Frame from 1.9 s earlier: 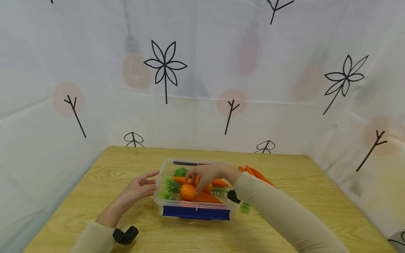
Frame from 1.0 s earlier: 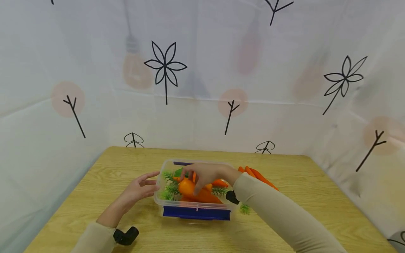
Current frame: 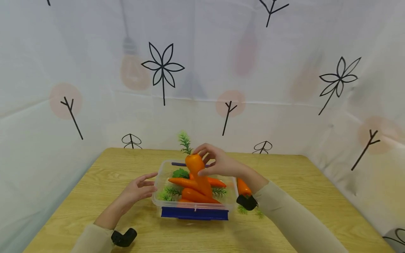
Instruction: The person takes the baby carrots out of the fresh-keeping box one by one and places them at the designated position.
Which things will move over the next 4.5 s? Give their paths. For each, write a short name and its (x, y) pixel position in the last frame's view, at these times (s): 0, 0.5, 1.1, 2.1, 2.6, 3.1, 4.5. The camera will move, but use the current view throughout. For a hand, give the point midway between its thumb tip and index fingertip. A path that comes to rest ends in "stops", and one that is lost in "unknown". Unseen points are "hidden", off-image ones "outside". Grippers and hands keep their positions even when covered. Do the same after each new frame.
orange carrot with feathery green top: (200, 174) (214, 166) (236, 168) (275, 175) (283, 177) (280, 179) (272, 183)
right hand: (201, 165) (219, 155) (243, 156) (279, 162) (288, 164) (283, 166) (275, 174)

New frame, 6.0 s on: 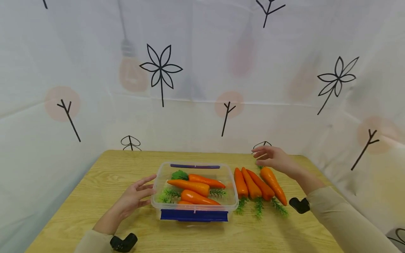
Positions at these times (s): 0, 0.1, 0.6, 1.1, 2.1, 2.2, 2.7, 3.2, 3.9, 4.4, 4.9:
long light-orange carrot with feathery top: (191, 186) (191, 186) (191, 186) (191, 186) (191, 186) (191, 186) (191, 186) (192, 186) (189, 173) (201, 163) (216, 163)
right hand: (259, 158) (257, 158) (245, 158) (230, 161) (199, 176) (198, 179) (199, 188) (199, 188) (199, 174) (211, 166) (226, 167)

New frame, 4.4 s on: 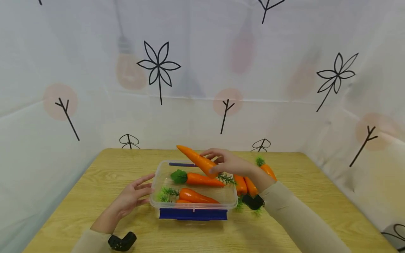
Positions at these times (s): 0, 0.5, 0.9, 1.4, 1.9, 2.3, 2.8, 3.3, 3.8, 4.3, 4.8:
long light-orange carrot with feathery top: (200, 161) (215, 161) (231, 163) (247, 167) (263, 169) (274, 171) (281, 177) (284, 182) (284, 188) stops
right hand: (209, 164) (225, 165) (240, 167) (257, 171) (274, 173) (284, 176) (292, 180) (293, 185) (293, 185) (290, 169) (275, 160)

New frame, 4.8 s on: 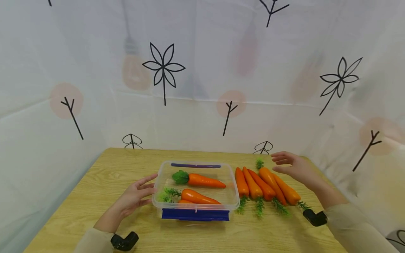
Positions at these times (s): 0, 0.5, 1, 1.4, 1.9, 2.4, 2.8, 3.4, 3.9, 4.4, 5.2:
red-orange carrot with broad green leaves: (206, 181) (206, 181) (206, 181) (206, 181) (206, 181) (206, 181) (204, 183) (203, 182) (201, 173) (207, 169) (242, 172)
right hand: (278, 162) (257, 158) (234, 159) (218, 159) (202, 164) (197, 174) (199, 182) (199, 182) (198, 172) (206, 163) (242, 166)

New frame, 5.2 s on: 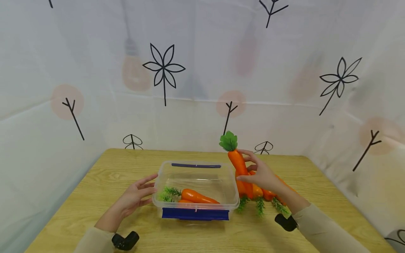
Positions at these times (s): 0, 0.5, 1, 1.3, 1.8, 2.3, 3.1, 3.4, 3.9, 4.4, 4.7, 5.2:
red-orange carrot with broad green leaves: (242, 172) (261, 174) (275, 177) (283, 178) (295, 182) (294, 186) stops
right hand: (242, 166) (263, 168) (280, 172) (287, 174) (299, 179) (299, 185) (301, 178) (295, 170) (281, 162) (266, 158) (257, 157) (238, 157)

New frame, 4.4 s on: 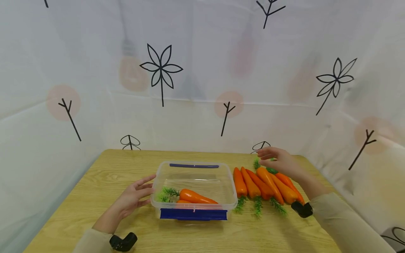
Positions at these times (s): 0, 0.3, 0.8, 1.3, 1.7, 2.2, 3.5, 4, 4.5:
plump orange carrot with feathery top: (196, 198) (196, 198) (196, 198) (196, 198) (196, 198) (196, 198) (195, 180) (197, 167) (213, 158)
right hand: (264, 158) (254, 157) (236, 157) (217, 160) (202, 169) (193, 185) (192, 174) (198, 159) (219, 148)

